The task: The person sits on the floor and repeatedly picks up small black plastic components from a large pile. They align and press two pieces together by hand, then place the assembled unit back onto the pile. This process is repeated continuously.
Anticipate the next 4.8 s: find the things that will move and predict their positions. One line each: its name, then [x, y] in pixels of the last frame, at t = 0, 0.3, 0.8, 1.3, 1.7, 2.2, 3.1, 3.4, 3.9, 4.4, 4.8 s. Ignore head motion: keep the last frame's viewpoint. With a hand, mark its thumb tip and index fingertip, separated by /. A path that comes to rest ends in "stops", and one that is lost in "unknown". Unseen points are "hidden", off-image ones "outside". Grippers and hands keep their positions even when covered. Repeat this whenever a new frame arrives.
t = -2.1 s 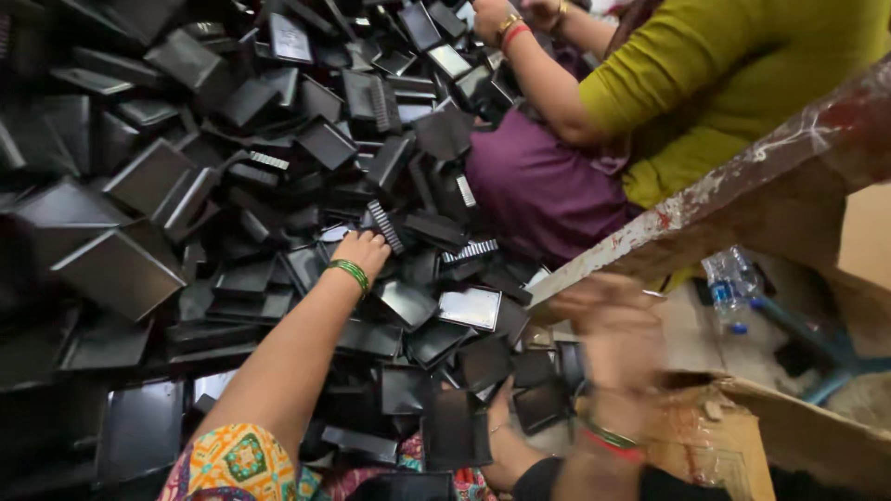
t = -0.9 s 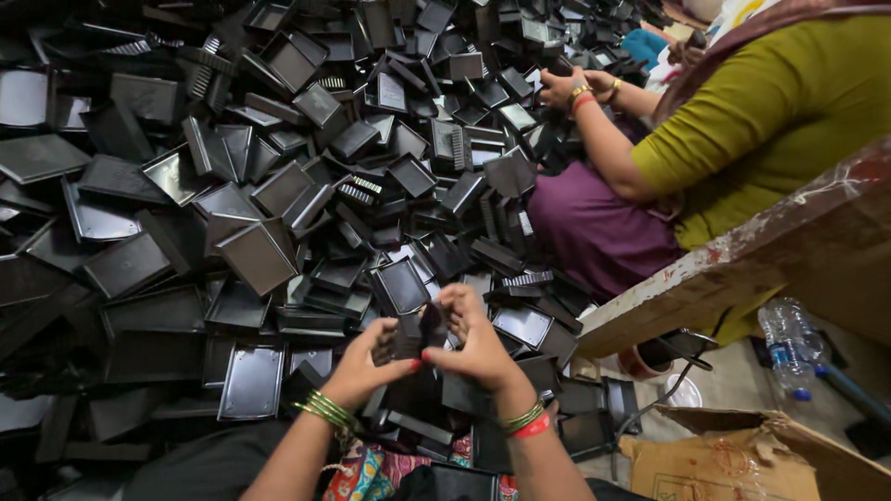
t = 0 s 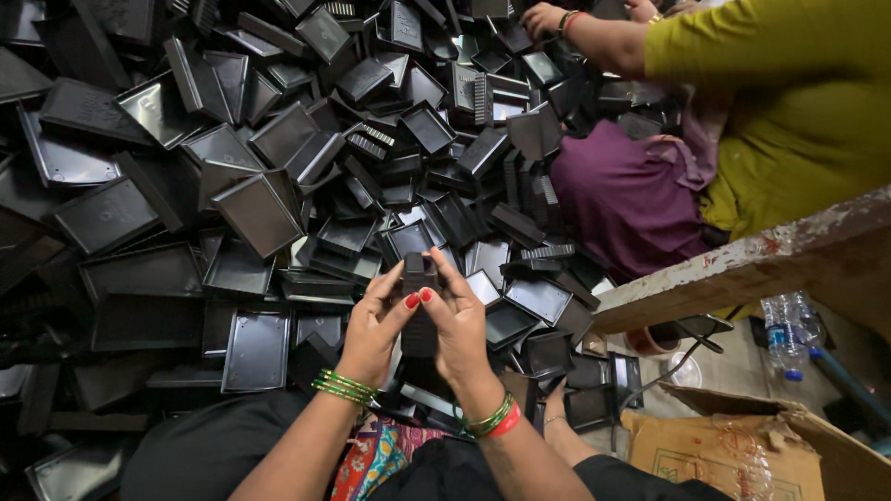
black ribbed plastic case half: [414, 303] [405, 302] [408, 306] [472, 343] hidden hidden hidden hidden hidden hidden hidden
black plastic case half: [429, 303] [416, 303] [418, 306] [480, 340] hidden hidden hidden hidden hidden hidden hidden
black ribbed plastic case half: hidden hidden hidden hidden hidden [437, 225] [405, 321] [404, 320] [402, 312] [431, 345] hidden
black plastic case half: hidden hidden hidden hidden hidden [452, 307] [431, 311] [418, 318] [411, 311] [443, 344] hidden
left hand: [414, 300]/[410, 264] [404, 296]/[408, 269] [403, 302]/[408, 281] [467, 354]/[455, 342] [441, 251]/[446, 237] [440, 239]/[439, 235] [407, 308]/[412, 298] [397, 298]/[404, 286] [396, 307]/[401, 294] [435, 337]/[428, 329] [497, 296]/[492, 270]
right hand: [423, 292]/[431, 253] [434, 284]/[416, 256] [434, 285]/[417, 261] [492, 288]/[486, 316] outside [462, 336]/[448, 295] [441, 294]/[422, 276] [418, 310]/[418, 274] [412, 317]/[414, 280] [451, 309]/[452, 309] [746, 359]/[717, 339]

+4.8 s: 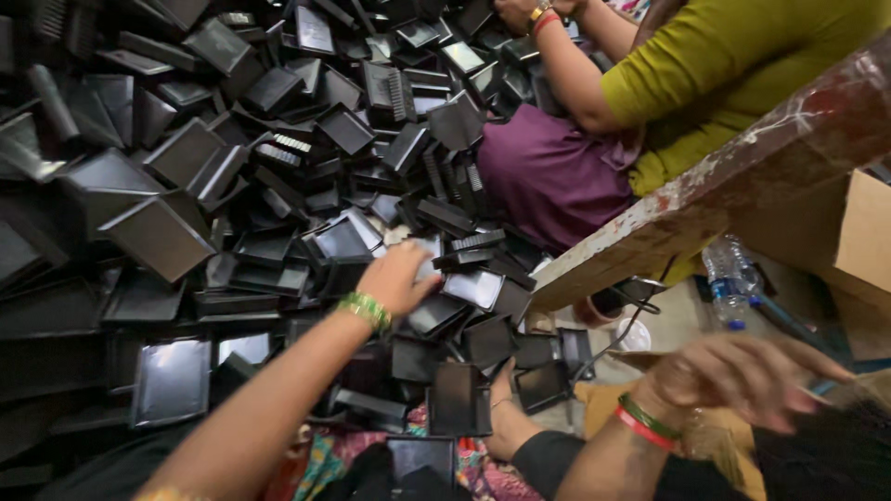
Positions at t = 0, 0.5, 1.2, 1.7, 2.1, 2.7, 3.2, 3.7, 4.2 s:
black ribbed plastic case half: hidden hidden [245, 275] [322, 268] [218, 257] [249, 266] [286, 289] [300, 298] [311, 288]
black plastic case half: hidden hidden hidden hidden [322, 313] [319, 352] [353, 293] [326, 290] [331, 281]
left hand: [437, 281]/[430, 257] [453, 186]/[466, 176] [246, 314]/[259, 273] [338, 309]/[293, 254] [190, 247]/[228, 247] [240, 257]/[259, 263] [281, 276]/[293, 279] [295, 289]/[328, 277] [301, 285]/[318, 262]
right hand: [665, 311]/[638, 296] [460, 216]/[486, 200] [305, 322]/[298, 267] [330, 308]/[340, 251] [349, 315]/[352, 304] [333, 351]/[354, 320] [368, 271]/[377, 269] [339, 279]/[344, 247] [322, 276]/[328, 234]

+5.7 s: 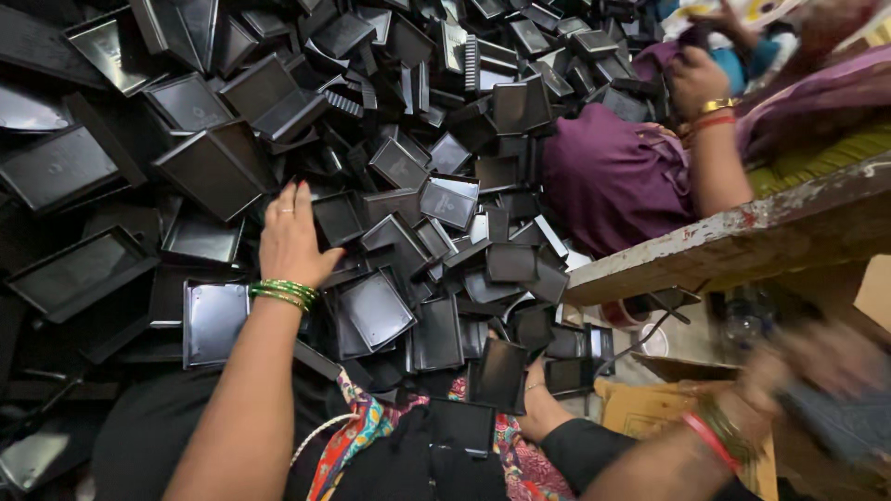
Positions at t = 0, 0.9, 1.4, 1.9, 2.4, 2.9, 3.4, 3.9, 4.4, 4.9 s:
black ribbed plastic case half: hidden [332, 243] [372, 264] [370, 258] [394, 263] [781, 345] hidden hidden hidden hidden
black plastic case half: hidden [408, 249] [423, 279] [386, 257] [407, 260] [792, 345] hidden hidden hidden hidden
black ribbed plastic case half: hidden hidden hidden hidden hidden hidden hidden hidden [323, 232] [401, 272]
black plastic case half: hidden hidden hidden hidden hidden hidden [462, 271] [410, 251] [462, 264] [417, 270]
left hand: [341, 252]/[301, 180] [335, 211]/[326, 200] [388, 244]/[378, 233] [348, 232]/[377, 219] [409, 256]/[393, 238] [380, 228]/[349, 215] [342, 222]/[327, 216] [391, 236]/[390, 234] [334, 261]/[325, 229] [397, 242]/[395, 224]
right hand: [827, 334]/[806, 312] [392, 260]/[419, 249] [437, 245]/[450, 222] [381, 258]/[391, 214] [424, 245]/[415, 235] [769, 314]/[781, 323] [466, 273]/[460, 242] [404, 254]/[415, 241] [481, 234]/[451, 240] [447, 236]/[415, 220]

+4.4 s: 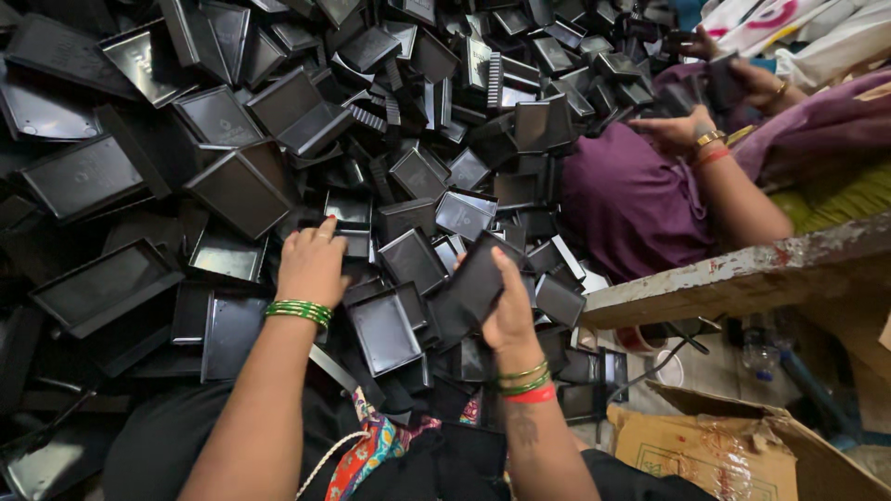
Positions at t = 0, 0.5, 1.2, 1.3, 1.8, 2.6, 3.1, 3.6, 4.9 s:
black ribbed plastic case half: [341, 242] [418, 285] [425, 271] [424, 271] [461, 292] hidden hidden hidden hidden
black plastic case half: [480, 281] [435, 286] [436, 270] [434, 271] [471, 289] hidden hidden hidden hidden
black ribbed plastic case half: hidden hidden hidden hidden hidden hidden [375, 287] [365, 273] [398, 268]
black plastic case half: hidden hidden hidden hidden hidden hidden [400, 304] [366, 321] [419, 263]
left hand: [351, 271]/[343, 240] [415, 256]/[413, 236] [423, 258]/[420, 238] [423, 261]/[420, 239] [463, 299]/[453, 295] [354, 297]/[349, 298] [368, 277]/[360, 281] [362, 265]/[362, 250] [402, 301]/[394, 234]
right hand: [501, 252]/[470, 256] [468, 253]/[435, 235] [453, 242]/[438, 220] [451, 244]/[438, 222] [493, 262]/[468, 267] [490, 276]/[492, 256] [416, 282]/[409, 281] [362, 359]/[371, 287] [416, 288]/[423, 230]

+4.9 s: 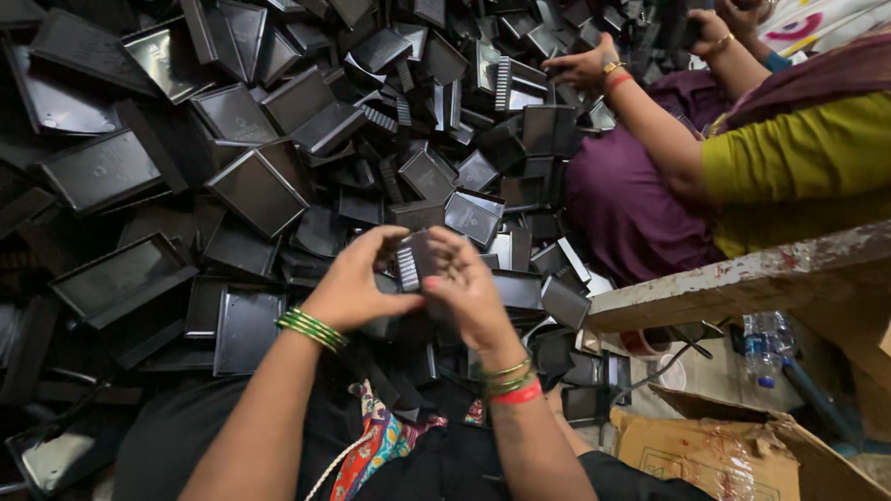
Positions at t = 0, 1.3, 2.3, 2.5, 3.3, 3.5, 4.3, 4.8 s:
black ribbed plastic case half: [408, 266] [462, 297] hidden hidden hidden hidden hidden hidden
black plastic case half: [429, 262] [473, 300] hidden hidden hidden hidden hidden hidden
black plastic case half: hidden hidden [364, 242] [353, 231] [380, 267] [382, 269] [384, 267] [367, 258]
black ribbed plastic case half: hidden hidden [419, 264] [402, 226] [404, 261] [404, 258] [395, 264] [376, 257]
left hand: [411, 299]/[404, 232] [458, 295]/[456, 281] [389, 265]/[339, 226] [386, 249]/[318, 212] [378, 248]/[390, 236] [352, 227]/[402, 231] [354, 231]/[392, 226] [321, 226]/[385, 220]
right hand: [426, 286]/[433, 229] [494, 271]/[482, 278] [404, 234]/[428, 182] [401, 253]/[409, 200] [404, 261]/[425, 217] [390, 272]/[423, 213] [382, 276]/[402, 223] [364, 279]/[385, 226]

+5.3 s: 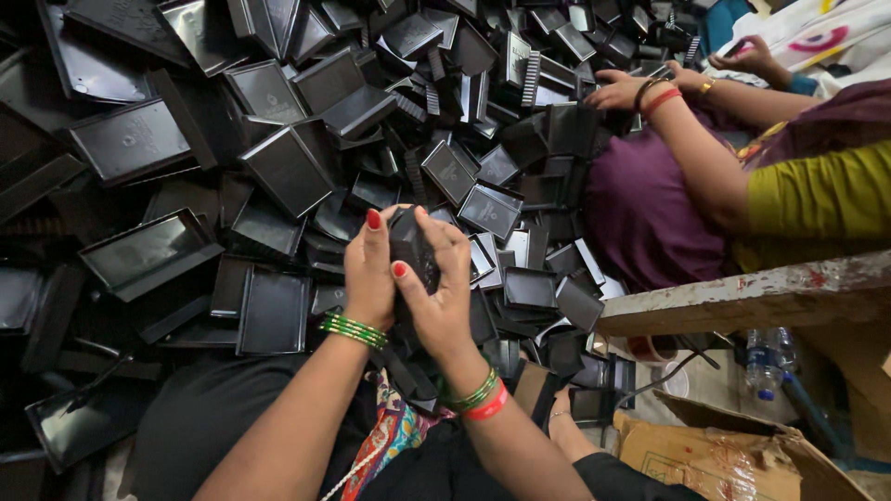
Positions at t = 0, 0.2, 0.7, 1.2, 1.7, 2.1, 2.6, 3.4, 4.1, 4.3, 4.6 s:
black plastic case half: hidden hidden hidden hidden [433, 232] [456, 253] [457, 263] [441, 275] hidden hidden hidden
black ribbed plastic case half: hidden hidden hidden hidden [447, 267] [487, 248] [478, 262] [454, 276] hidden hidden hidden
left hand: [370, 217]/[411, 211] [360, 220]/[411, 214] [413, 216]/[394, 237] [432, 256]/[458, 226] [428, 257]/[443, 232] [466, 288]/[465, 230] [474, 327]/[454, 253] [453, 241]/[420, 244] [393, 222]/[345, 178] [383, 218]/[343, 183] [384, 213]/[349, 177]
right hand: [396, 268]/[423, 217] [393, 271]/[420, 222] [419, 291]/[429, 253] outside [435, 297]/[443, 234] [477, 291]/[489, 214] [474, 302]/[486, 240] [457, 282]/[453, 253] outside/[878, 394] [494, 278]/[496, 264] [370, 274]/[394, 252]

